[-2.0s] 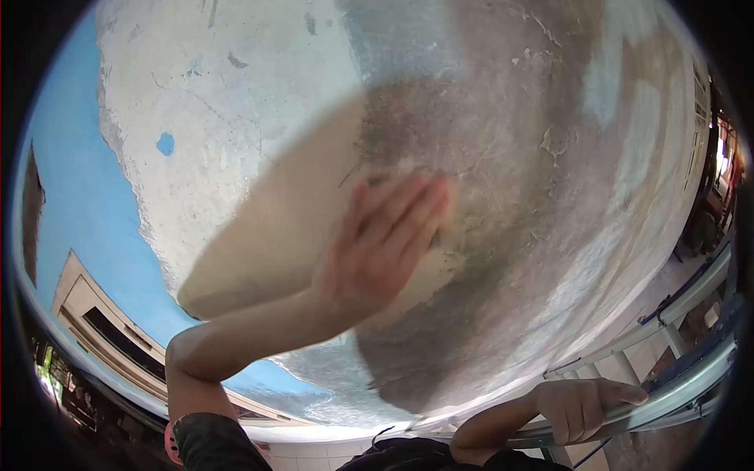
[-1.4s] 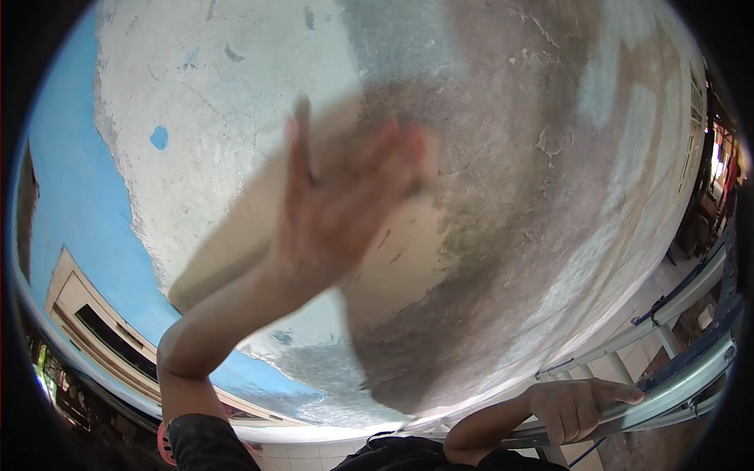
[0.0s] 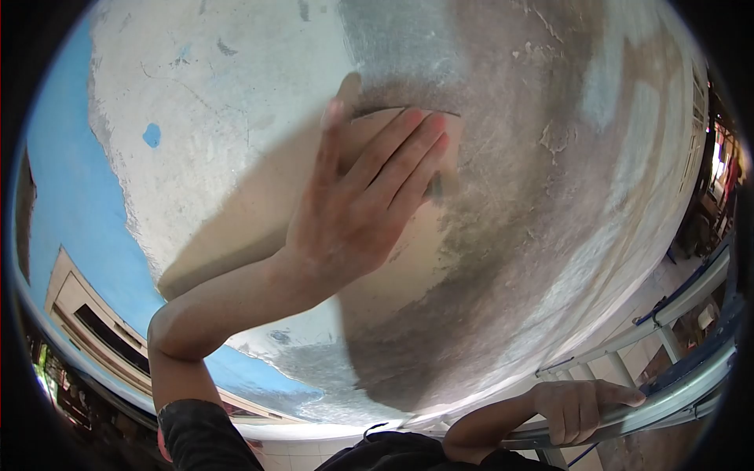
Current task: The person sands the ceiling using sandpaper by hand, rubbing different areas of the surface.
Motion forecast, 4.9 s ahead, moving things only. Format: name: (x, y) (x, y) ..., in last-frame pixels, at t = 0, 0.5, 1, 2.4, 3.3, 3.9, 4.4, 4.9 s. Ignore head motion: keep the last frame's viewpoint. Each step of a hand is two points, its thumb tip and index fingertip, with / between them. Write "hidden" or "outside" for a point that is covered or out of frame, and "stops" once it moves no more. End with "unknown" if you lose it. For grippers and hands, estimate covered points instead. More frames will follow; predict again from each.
folded tan sandpaper sheet: (403, 151) (385, 166) (374, 202) (400, 196) (386, 213) (378, 216) (375, 228) (402, 311)
left hand: (414, 191)/(424, 151) (401, 212)/(409, 160) (390, 241)/(406, 196) (407, 234)/(434, 196) (402, 246)/(415, 204) (384, 256)/(409, 215) (385, 266)/(404, 228) (409, 343)/(422, 312)
right hand: (623, 421)/(640, 394) (620, 421)/(640, 391) (624, 415)/(638, 391) (632, 412)/(636, 392) (631, 405)/(639, 389) (630, 399)/(641, 392) (629, 405)/(641, 387) (579, 363)/(563, 312)

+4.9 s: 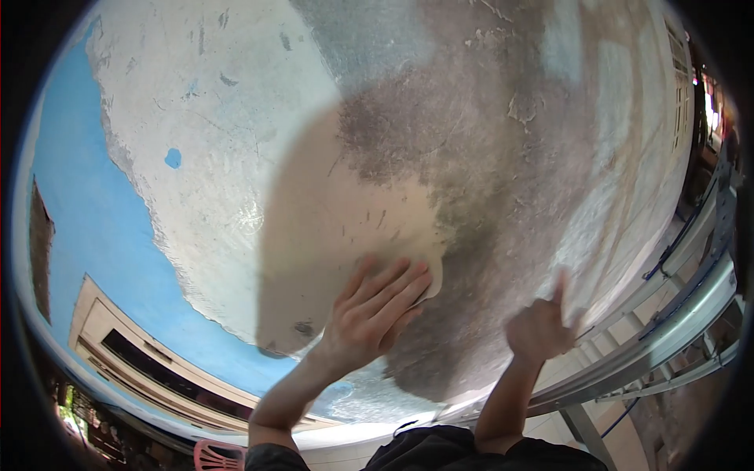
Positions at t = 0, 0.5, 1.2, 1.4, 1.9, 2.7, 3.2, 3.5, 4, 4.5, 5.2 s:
folded tan sandpaper sheet: (406, 280) (431, 345) (450, 212) (424, 173) (398, 161) (421, 186) (429, 181) (428, 221) (432, 216) (441, 205) (442, 196)
left hand: (417, 309)/(424, 279) (411, 337)/(411, 321) (288, 362)/(289, 358) (281, 353)/(282, 349) (282, 351)/(287, 354) (277, 352)/(288, 355) stops
right hand: (582, 313)/(557, 265) (434, 334)/(434, 332) (438, 210)/(461, 172) (394, 193)/(421, 146) (361, 189)/(372, 137) (391, 204)/(402, 157) (401, 203)/(405, 158) (398, 235)/(407, 196) (407, 235)/(409, 200) (413, 224)/(421, 188) (413, 216)/(420, 180)

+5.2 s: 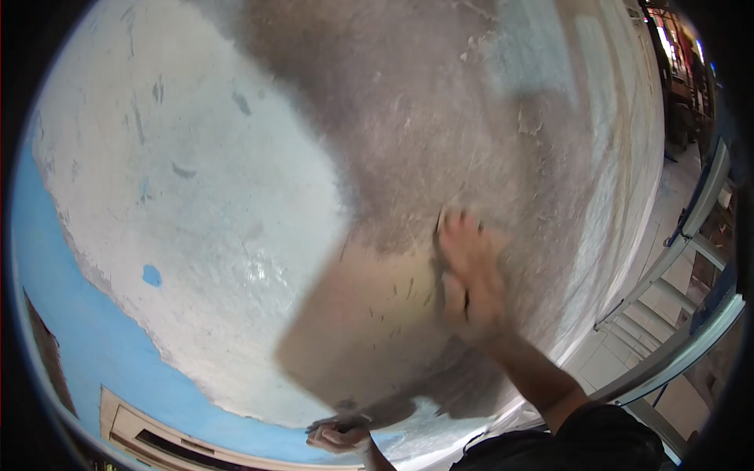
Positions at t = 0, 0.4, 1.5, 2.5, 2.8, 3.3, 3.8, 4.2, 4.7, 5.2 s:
folded tan sandpaper sheet: (471, 246) (468, 224) (450, 279) (457, 262) (465, 288) (466, 282) (460, 270) (450, 278) (435, 270) (441, 235)
left hand: (322, 433)/(337, 430) (323, 432)/(335, 429) (321, 432)/(335, 430) (337, 423)/(329, 418) (341, 418)/(310, 415) (342, 419)/(312, 412) (341, 418)/(312, 411) stops
right hand: (444, 275)/(444, 234) (434, 258)/(440, 208) (417, 310)/(416, 271) (423, 286)/(426, 245) (437, 311)/(441, 274) (438, 303)/(446, 263) (428, 297)/(433, 252) (429, 304)/(439, 257) (413, 301)/(434, 243) (419, 271)/(434, 214)

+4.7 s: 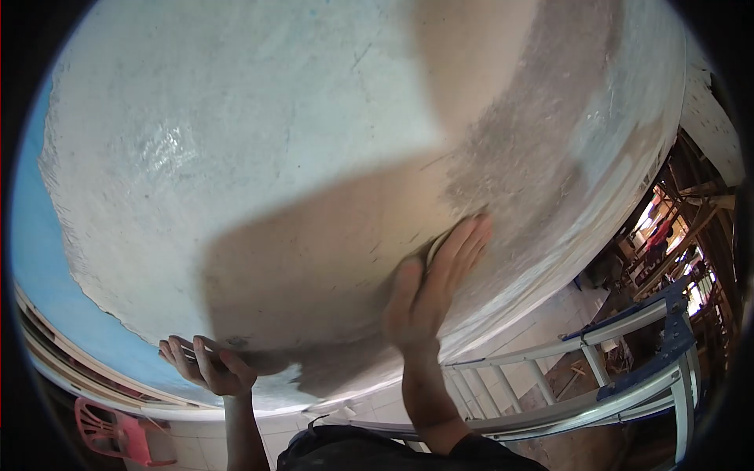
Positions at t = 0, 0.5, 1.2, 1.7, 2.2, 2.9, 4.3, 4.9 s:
folded tan sandpaper sheet: (457, 244) (489, 217) (439, 266) (458, 252) (508, 227) (456, 269) (500, 230) (450, 272)
right hand: (416, 261)/(468, 219) (449, 235)/(488, 195) (405, 280)/(445, 240) (423, 270)/(466, 231) (472, 236)/(509, 201) (415, 279)/(457, 237) (454, 246)/(493, 209) (412, 280)/(448, 244)

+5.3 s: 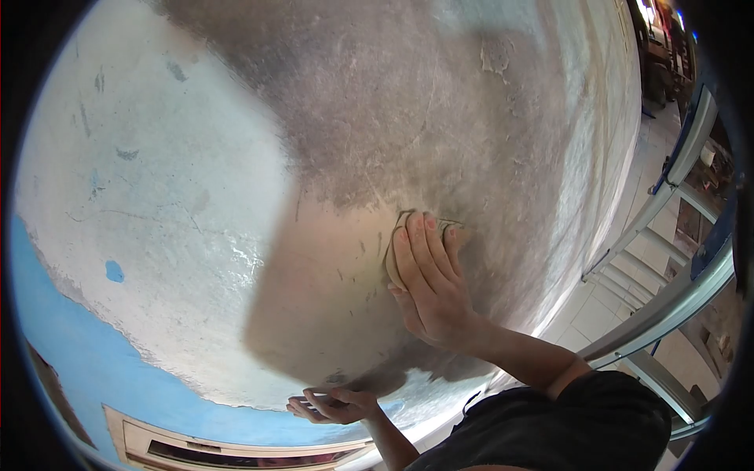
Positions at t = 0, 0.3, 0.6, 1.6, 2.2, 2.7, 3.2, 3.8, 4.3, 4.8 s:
folded tan sandpaper sheet: (423, 247) (387, 196) (361, 174) (418, 229) (404, 208) (390, 186) (397, 244) (385, 186) (401, 249) (373, 196)
right hand: (394, 276)/(397, 226) (356, 250)/(350, 189) (327, 225)/(303, 165) (386, 277)/(408, 203) unknown

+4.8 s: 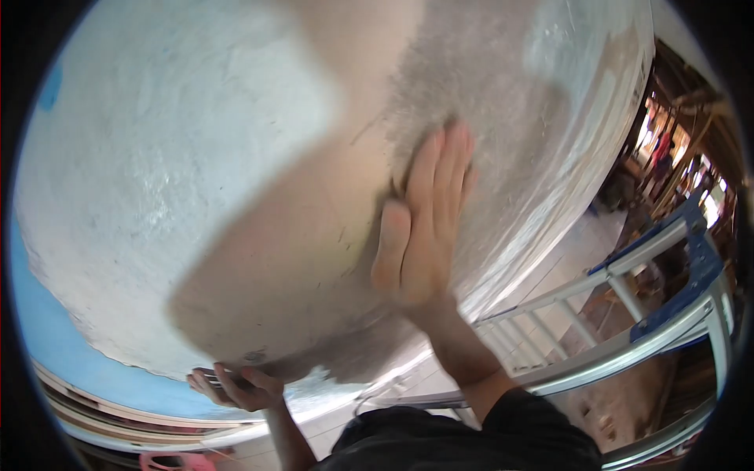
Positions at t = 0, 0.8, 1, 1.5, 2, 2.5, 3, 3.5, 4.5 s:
folded tan sandpaper sheet: (436, 168) (439, 187) (405, 220) (400, 260) (406, 218) (413, 213) (433, 181) (460, 164) (403, 225)
left hand: (242, 370)/(212, 363) (265, 365)/(212, 350) (307, 362)/(249, 339) (381, 278)/(414, 249) (379, 259)/(411, 219) (386, 254)/(405, 217) (405, 227)/(423, 184) (417, 218)/(435, 173) (387, 264)/(393, 227)
right hand: (391, 205)/(431, 133) (374, 212)/(415, 145) (360, 263)/(375, 230) (400, 289)/(415, 263) (377, 308)/(418, 232) (379, 311)/(418, 231) (387, 278)/(441, 199) (409, 276)/(466, 187) (378, 312)/(413, 239)

